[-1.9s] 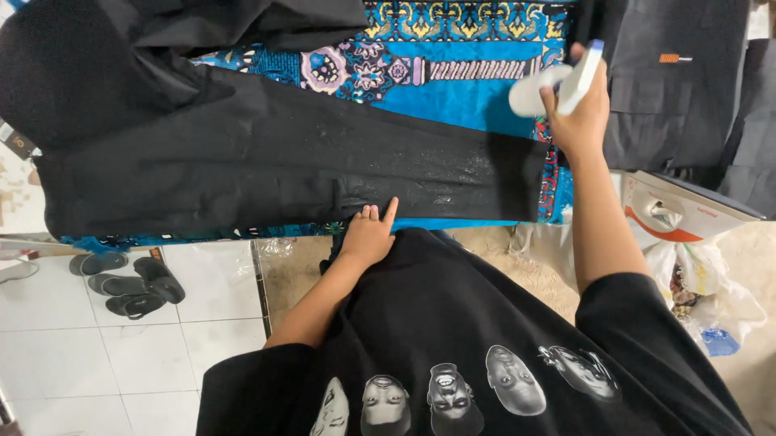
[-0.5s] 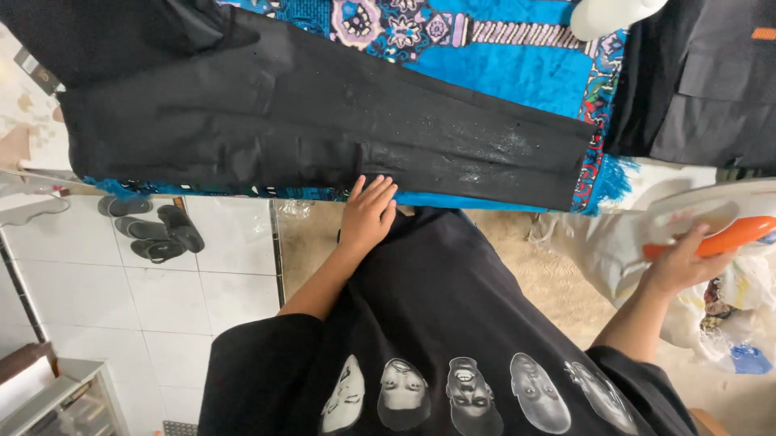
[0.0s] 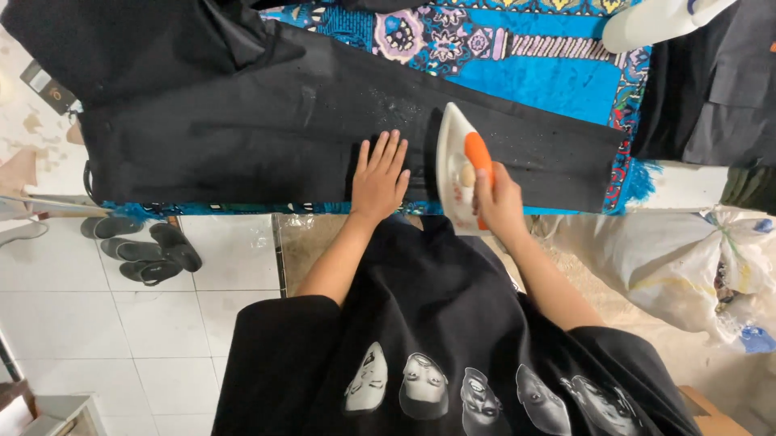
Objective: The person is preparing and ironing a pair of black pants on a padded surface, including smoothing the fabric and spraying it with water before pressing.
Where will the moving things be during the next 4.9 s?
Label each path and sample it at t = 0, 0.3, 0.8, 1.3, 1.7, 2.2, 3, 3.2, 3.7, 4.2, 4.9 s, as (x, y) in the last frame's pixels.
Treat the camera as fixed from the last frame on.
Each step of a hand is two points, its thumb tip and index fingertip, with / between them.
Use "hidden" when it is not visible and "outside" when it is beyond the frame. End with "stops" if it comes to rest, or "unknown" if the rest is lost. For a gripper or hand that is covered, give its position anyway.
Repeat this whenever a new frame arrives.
white iron with orange handle: (466, 167) (435, 163) (427, 134) (435, 181) (458, 135) (537, 184) (511, 175) (581, 171) (539, 150) (474, 111) (599, 179)
left hand: (410, 168)/(408, 139) (400, 159)/(400, 131) (399, 159)/(399, 129) (405, 165)/(397, 130) (407, 166)/(395, 131) (436, 220)/(433, 216) (499, 215)/(493, 203) (489, 216)/(484, 204) (470, 190)/(462, 202) (467, 194)/(461, 209) (467, 194)/(461, 200)
right hand: (484, 172)/(479, 173) (443, 169)/(452, 176) (431, 134)/(442, 150) (438, 186)/(456, 194) (458, 149)/(478, 132) (558, 196)/(544, 181) (536, 179)/(521, 161) (602, 179)/(589, 159) (559, 153)/(553, 136) (486, 102)/(489, 94) (618, 188)/(612, 171)

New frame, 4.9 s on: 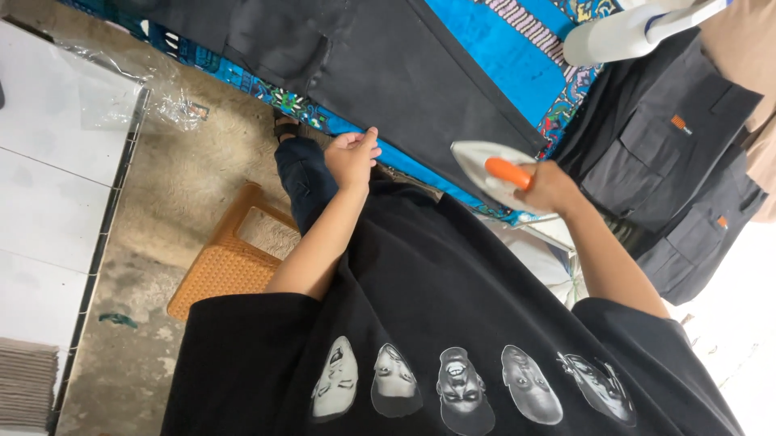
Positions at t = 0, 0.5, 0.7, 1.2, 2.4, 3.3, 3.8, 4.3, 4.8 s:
white iron with orange handle: (503, 174) (502, 165) (510, 152) (458, 121) outside outside (390, 101) (502, 152) (474, 126)
left hand: (377, 128)/(367, 135) (351, 110)/(335, 113) (345, 105)/(327, 108) (324, 90)/(313, 101) outside/(186, 43) outside/(193, 48) outside/(200, 51) outside/(198, 51) (350, 86)/(351, 33)
right hand: (515, 191)/(516, 175) (509, 183)/(516, 163) (513, 171)/(516, 155) (465, 136)/(466, 115) outside outside (389, 117)/(394, 106) (500, 166)/(511, 156) (478, 146)/(484, 132)

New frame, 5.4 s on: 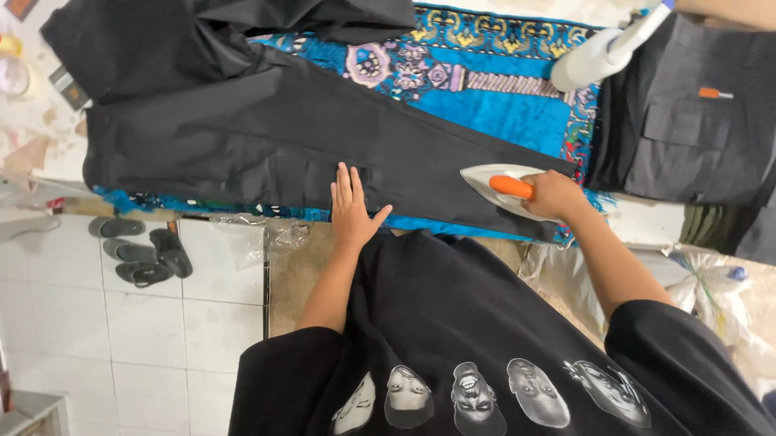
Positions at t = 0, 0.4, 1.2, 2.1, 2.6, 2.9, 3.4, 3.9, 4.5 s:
white iron with orange handle: (510, 190) (400, 149) (310, 101) (300, 125) (335, 113) (296, 118) (291, 118) (383, 115) (447, 200)
left hand: (390, 206)/(356, 168) (355, 200)/(345, 174) (274, 171)/(253, 136) (220, 65)/(213, 44) (267, 149)/(256, 117) (235, 145)/(210, 121) (233, 145)/(208, 120) (234, 146)/(208, 120) (349, 168)/(339, 132)
right hand: (522, 203)/(520, 192) (405, 158)/(410, 148) (315, 115)/(323, 105) (310, 131)/(313, 128) (334, 120)/(351, 116) (304, 126)/(313, 121) (298, 120)/(304, 115) (387, 123)/(401, 116) (454, 217)/(457, 208)

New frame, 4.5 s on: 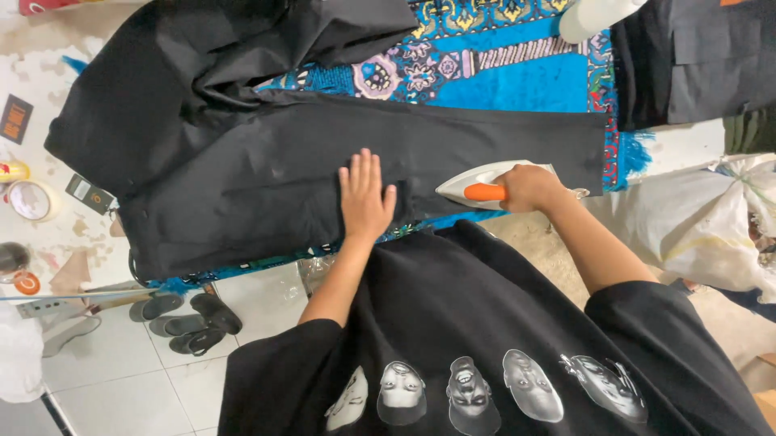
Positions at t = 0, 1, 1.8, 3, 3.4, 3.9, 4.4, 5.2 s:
white iron with orange handle: (491, 188) (484, 136) (468, 186) (472, 182) (565, 181) (651, 208) (702, 164) (709, 157)
left hand: (389, 188)/(370, 157) (433, 211)/(429, 180) (417, 226)/(411, 209) (408, 226)/(405, 213) (407, 225)/(404, 214) (462, 211)/(459, 181) (459, 217)/(471, 191) (390, 222)/(360, 216)
right hand: (505, 202)/(502, 192) (502, 145)/(503, 135) (484, 201)/(482, 192) (488, 194)/(485, 187) (579, 195)/(581, 187) (661, 215)/(667, 208) (701, 173)/(710, 174) (642, 192)/(646, 207)

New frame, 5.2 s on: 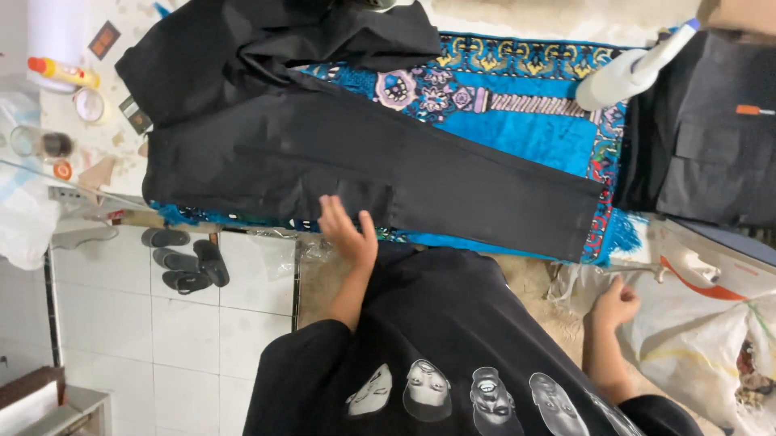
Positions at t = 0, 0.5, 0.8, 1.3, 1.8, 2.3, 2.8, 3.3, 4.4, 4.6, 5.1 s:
black pants: (297, 133) (304, 143) (306, 146) (343, 156) (330, 153) (325, 146) (328, 152) (324, 128) (340, 133) stops
left hand: (362, 214)/(337, 200) (211, 198)/(226, 200) (183, 188)/(184, 195) (214, 212)/(217, 208) (182, 208)/(198, 207) (194, 212)/(188, 213) (189, 199)/(193, 209) (191, 207)/(199, 211) (180, 188)/(183, 201) (179, 178)/(158, 179) (326, 190)/(324, 162)
right hand: (623, 274)/(622, 289) (570, 239)/(573, 247) (569, 240)/(576, 232) (589, 232)/(596, 227) (415, 126)/(420, 99) (464, 58)/(459, 40) (255, 59)/(247, 27) outside (204, 91)/(201, 69) (227, 95)/(214, 73) (376, 134)/(379, 95)

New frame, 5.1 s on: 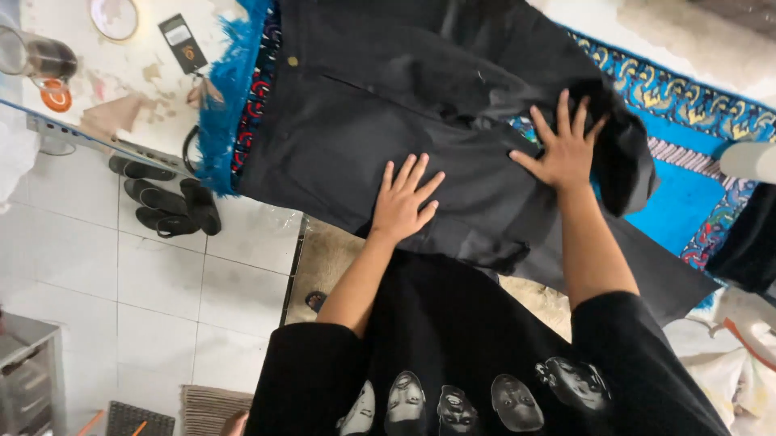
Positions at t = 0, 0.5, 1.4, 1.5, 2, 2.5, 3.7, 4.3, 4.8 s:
left hand: (435, 207)/(444, 178) (494, 231)/(504, 203) (568, 251)/(585, 230) (530, 221)/(544, 198) (438, 174)/(424, 145) (381, 227)/(358, 211) (408, 170)/(410, 130) (352, 127)/(340, 101) (333, 95)/(334, 101)
right hand: (510, 157)/(528, 112) (566, 221)/(585, 198) (643, 274)/(666, 256) (643, 274)/(666, 255) (645, 275)/(669, 255) (647, 277)/(671, 256) (421, 161)/(430, 123) (422, 154)/(432, 120) (428, 159)/(434, 127)

